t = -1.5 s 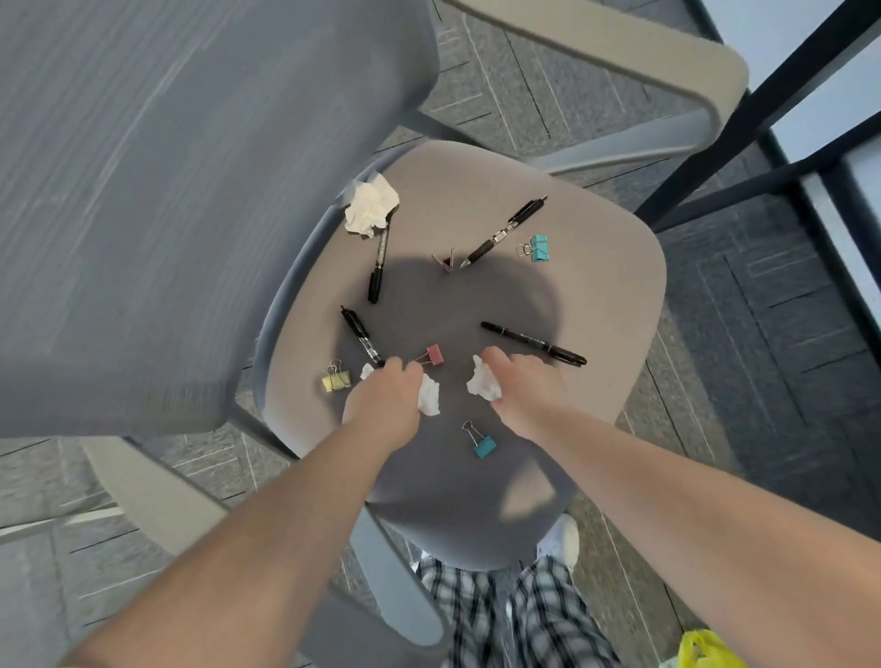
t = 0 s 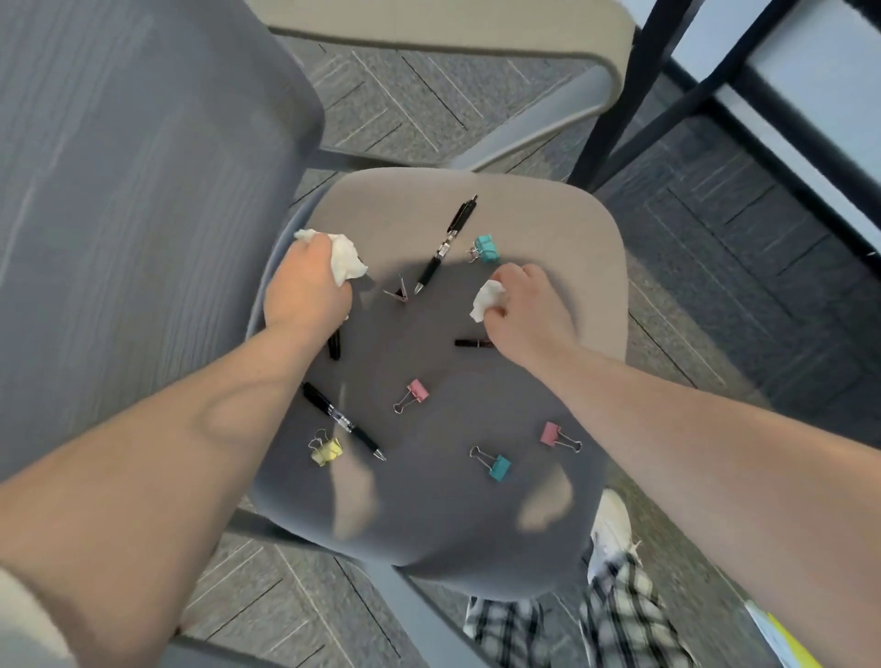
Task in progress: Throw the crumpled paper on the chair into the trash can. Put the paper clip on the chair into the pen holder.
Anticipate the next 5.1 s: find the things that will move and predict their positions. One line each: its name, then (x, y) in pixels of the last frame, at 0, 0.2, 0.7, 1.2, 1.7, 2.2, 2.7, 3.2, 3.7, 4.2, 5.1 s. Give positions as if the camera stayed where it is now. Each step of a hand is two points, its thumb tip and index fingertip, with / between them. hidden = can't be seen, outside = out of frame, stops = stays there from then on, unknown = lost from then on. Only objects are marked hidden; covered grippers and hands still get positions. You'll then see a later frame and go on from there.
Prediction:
crumpled white paper: (341, 258) (413, 271) (685, 392) outside outside outside outside hidden hidden hidden hidden
crumpled white paper: (487, 300) (525, 297) (761, 420) outside outside outside hidden hidden hidden hidden hidden
pink binder clip: (552, 435) (552, 435) (552, 435) (552, 435) (552, 435) (552, 435) (552, 435) (552, 435) (552, 435) (552, 435) (530, 434)
left hand: (329, 277)/(337, 265) (400, 291)/(404, 274) (662, 408)/(659, 381) outside outside outside outside outside outside/(855, 456) (503, 425)/(483, 374) (421, 414)/(421, 389)
right hand: (504, 306)/(497, 289) (541, 307)/(524, 296) (784, 431)/(771, 401) outside outside outside outside outside outside (610, 428)/(603, 372) (525, 435)/(527, 420)

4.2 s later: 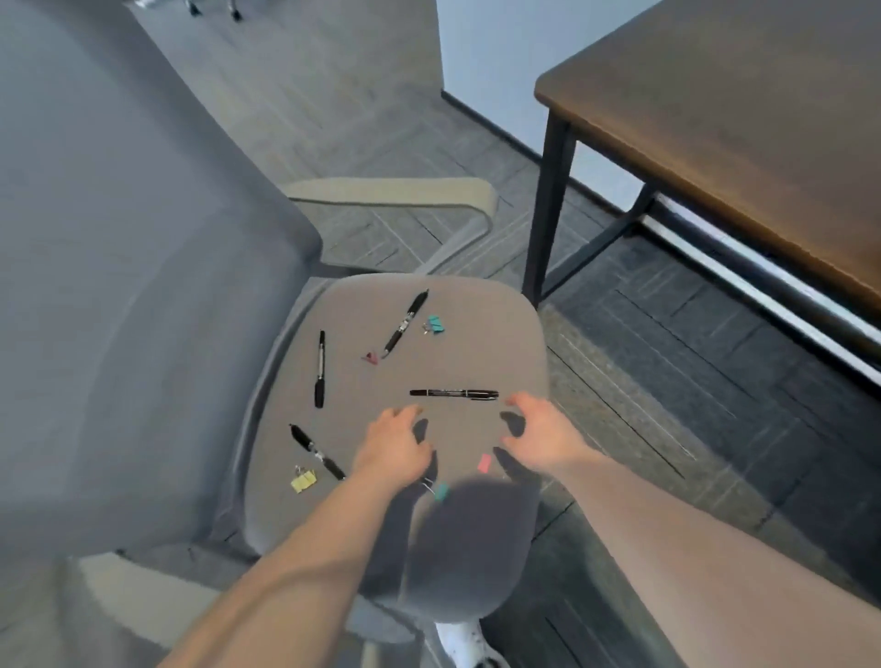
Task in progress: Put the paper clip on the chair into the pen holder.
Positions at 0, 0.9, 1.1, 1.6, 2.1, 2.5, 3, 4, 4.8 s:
yellow binder clip: (303, 481) (303, 481) (303, 481) hidden hidden hidden (360, 371) hidden (690, 147)
pink binder clip: (485, 464) (463, 461) hidden hidden hidden hidden hidden hidden hidden
pink binder clip: (372, 358) (372, 358) (372, 358) (372, 358) (372, 358) (372, 358) (372, 358) (377, 341) (722, 129)
blue binder clip: (440, 492) (440, 492) (440, 492) (428, 485) (421, 463) (434, 400) (448, 326) hidden hidden
turquoise binder clip: (435, 325) (435, 325) (435, 325) (435, 325) (435, 325) (435, 325) (435, 325) (459, 334) (831, 168)
left hand: (428, 439)/(419, 406) (379, 448)/(382, 430) (376, 442)/(370, 444) (318, 484)/(298, 464) (315, 483)/(314, 461) (315, 431)/(306, 436) (365, 367)/(354, 336) (374, 340)/(374, 344) (745, 118)/(714, 128)
right hand: (506, 439)/(505, 401) (458, 462)/(463, 452) (461, 456)/(460, 463) (425, 499)/(431, 467) (419, 469)/(422, 473) (427, 401)/(428, 405) (435, 336)/(449, 326) (462, 336)/(469, 329) (838, 170)/(846, 166)

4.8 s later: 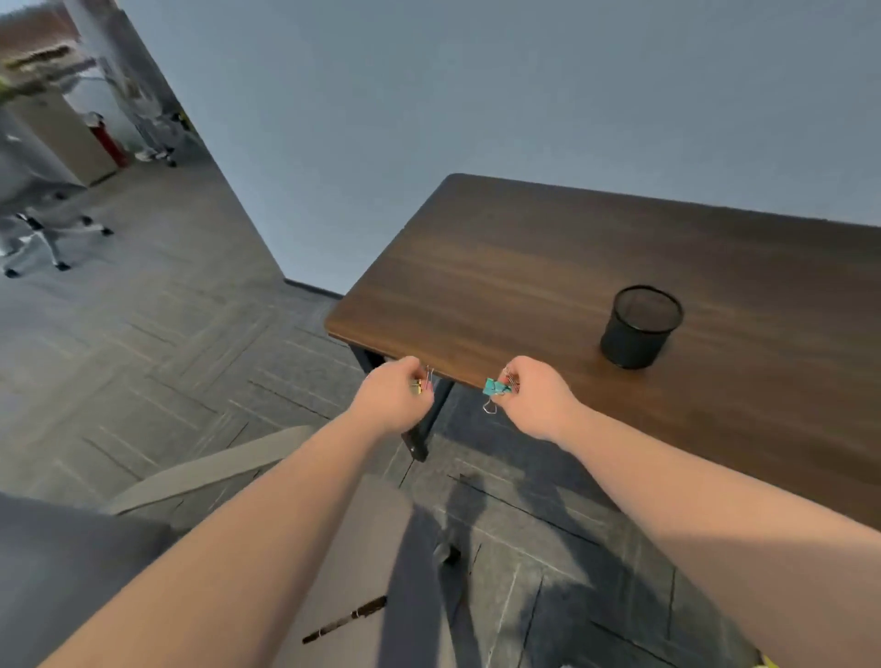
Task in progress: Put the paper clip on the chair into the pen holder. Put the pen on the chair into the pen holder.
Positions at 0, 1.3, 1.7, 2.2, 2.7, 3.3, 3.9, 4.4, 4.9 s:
yellow binder clip: (418, 386) hidden hidden (638, 336) stops
turquoise binder clip: (494, 388) (653, 305) (654, 320) hidden hidden hidden hidden hidden hidden
black marker pen: (346, 620) (346, 620) (346, 620) (346, 620) (346, 620) (346, 620) (346, 620) (346, 620) (323, 630)
left hand: (430, 379)/(420, 382) (644, 290)/(644, 291) (653, 273)/(645, 288) (638, 266)/(627, 283) (603, 281)/(593, 282) (409, 414)/(388, 398) outside/(219, 663) outside outside
right hand: (495, 393)/(503, 381) (661, 304)/(665, 299) (667, 298)/(665, 295) (660, 293)/(650, 298) (641, 289)/(630, 282) (444, 397)/(451, 370) (305, 632)/(304, 582) outside/(301, 639) (337, 632)/(322, 626)

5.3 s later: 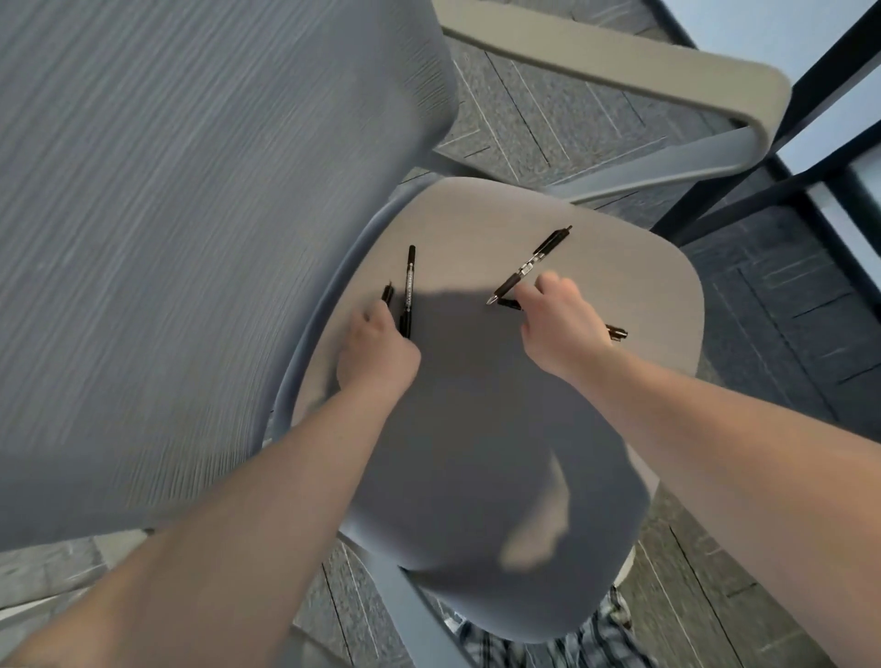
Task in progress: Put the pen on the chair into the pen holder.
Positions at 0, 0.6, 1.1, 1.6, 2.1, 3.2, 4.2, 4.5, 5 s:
black click pen: (387, 295) (430, 269) (531, 282) outside hidden hidden outside outside hidden
black click pen: (530, 264) (539, 272) (643, 341) outside hidden hidden outside outside hidden
black marker pen: (409, 289) (412, 262) (515, 304) outside hidden outside outside outside hidden
black marker pen: (562, 318) (588, 284) (577, 339) outside hidden outside hidden hidden hidden
left hand: (389, 338)/(382, 321) (430, 308)/(402, 273) (480, 318)/(487, 308) outside unknown
right hand: (541, 315)/(525, 299) (530, 294)/(515, 278) (621, 342)/(608, 331) outside unknown

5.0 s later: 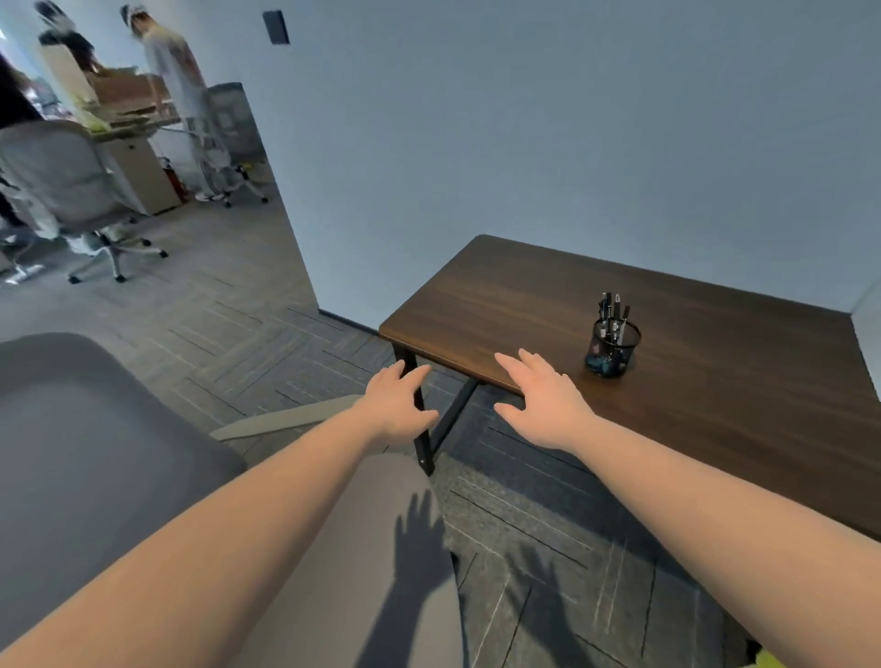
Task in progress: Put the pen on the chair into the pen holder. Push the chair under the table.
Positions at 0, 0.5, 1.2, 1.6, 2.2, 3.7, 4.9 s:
gray office chair: (337, 572) (337, 572) (337, 572) (337, 572) outside outside outside
left hand: (437, 407)/(424, 360) (369, 505)/(344, 441) outside outside outside (67, 554)/(71, 491) (427, 569)/(394, 529)
right hand: (496, 400)/(498, 348) (466, 481)/(464, 413) (23, 592)/(78, 480) outside outside (60, 660)/(64, 650) (535, 660)/(586, 647)

